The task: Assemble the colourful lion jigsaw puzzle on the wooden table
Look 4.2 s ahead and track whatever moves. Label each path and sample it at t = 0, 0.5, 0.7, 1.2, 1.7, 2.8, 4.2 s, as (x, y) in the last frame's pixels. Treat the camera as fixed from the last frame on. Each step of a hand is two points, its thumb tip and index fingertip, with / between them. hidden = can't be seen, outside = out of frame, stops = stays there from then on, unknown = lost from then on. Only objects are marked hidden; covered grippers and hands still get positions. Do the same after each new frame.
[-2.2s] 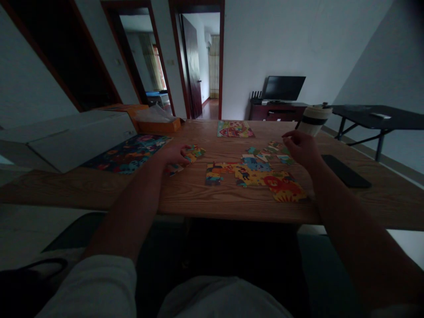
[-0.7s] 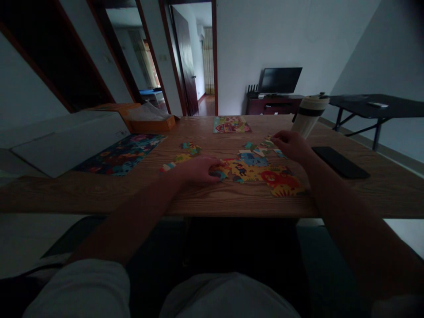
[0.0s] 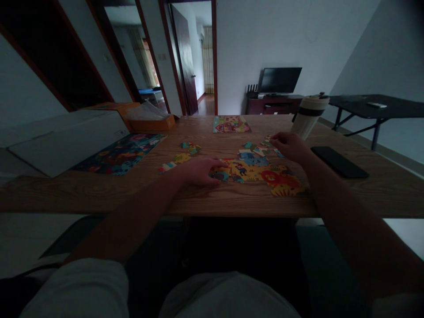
left hand: (220, 183)/(227, 167) (225, 183)/(231, 172) (225, 184)/(237, 176) (226, 185)/(234, 179) (226, 184)/(232, 179) (226, 181)/(229, 176) (226, 184)/(233, 180)
right hand: (269, 141)/(271, 145) (268, 141)/(271, 146) (268, 141)/(270, 146) (268, 141)/(270, 146) (269, 142)/(270, 146) (262, 147)/(262, 151) (240, 183)/(235, 178)

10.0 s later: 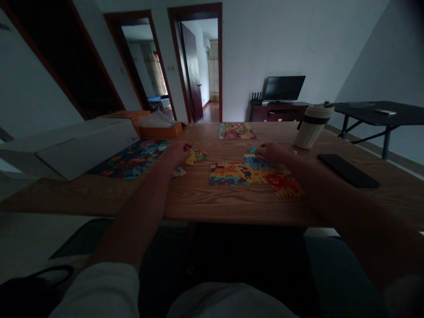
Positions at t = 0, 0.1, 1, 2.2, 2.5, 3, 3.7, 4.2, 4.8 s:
teal and green jigsaw piece: (253, 150) (253, 150) (246, 144) (226, 189) (229, 192) stops

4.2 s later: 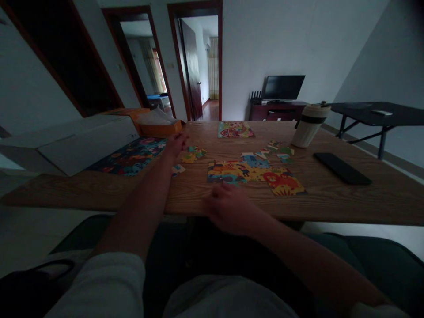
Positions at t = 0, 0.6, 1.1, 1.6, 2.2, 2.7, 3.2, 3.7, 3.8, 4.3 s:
left hand: (187, 134)/(187, 138) (154, 124)/(162, 130) (145, 120)/(155, 131) (142, 116)/(156, 131) (141, 116)/(156, 127) (202, 153)/(198, 150) (198, 150)/(198, 150) (207, 159)/(205, 153) (205, 162)/(205, 152) (198, 153)/(194, 145)
right hand: (207, 218)/(208, 211) (136, 264)/(128, 261) (141, 244)/(125, 258) (133, 256)/(113, 280) (132, 261)/(124, 255) (157, 269)/(181, 262) (269, 137)/(276, 144) (265, 148)/(266, 150) (264, 150)/(263, 148) (263, 151)/(263, 151)

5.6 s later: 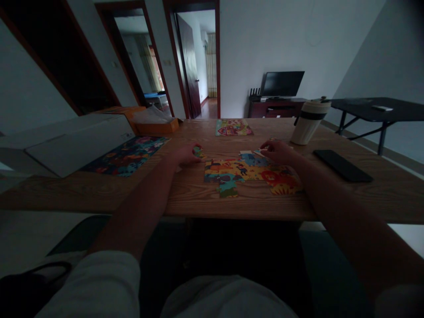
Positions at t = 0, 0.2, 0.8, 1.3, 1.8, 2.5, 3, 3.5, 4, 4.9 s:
green and yellow jigsaw piece: (198, 153) (198, 153) (211, 150) (240, 182) (243, 188) (243, 187) (240, 187) (241, 183) stops
yellow jigsaw piece: (183, 160) (183, 160) (183, 160) (183, 160) (183, 160) (183, 160) (183, 160) (183, 160) (183, 160) (192, 163)
left hand: (201, 161)/(200, 148) (201, 161)/(199, 148) (214, 153)/(215, 146) (244, 193)/(245, 178) (249, 198)/(246, 184) (247, 199)/(245, 184) (244, 198)/(245, 183) (242, 192)/(246, 177) (213, 154)/(212, 149) (192, 164)/(189, 160)
right hand: (261, 152)/(261, 151) (262, 152)/(261, 152) (261, 153)/(260, 152) (260, 154)/(260, 153) (259, 155)/(259, 153) (259, 155)/(258, 153) (259, 155)/(259, 154) (271, 143)/(272, 142) (273, 143)/(275, 143) (263, 148)/(268, 150)

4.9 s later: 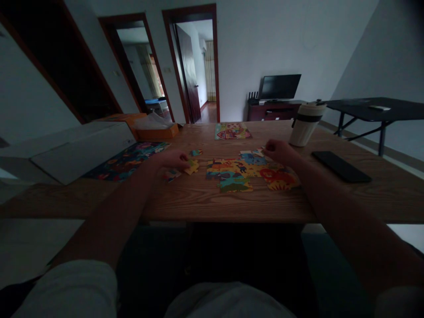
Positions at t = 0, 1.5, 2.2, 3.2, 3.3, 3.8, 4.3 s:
yellow jigsaw piece: (191, 167) (257, 183) stops
left hand: (192, 168)/(189, 165) (247, 184)/(252, 182) (248, 188)/(250, 189) (197, 158)/(195, 149) (198, 157)/(196, 147) (198, 158)/(197, 148) (198, 156)/(201, 151)
right hand: (262, 151)/(267, 153) (259, 179)/(265, 175) (256, 169)/(260, 170) (264, 165)/(263, 165) stops

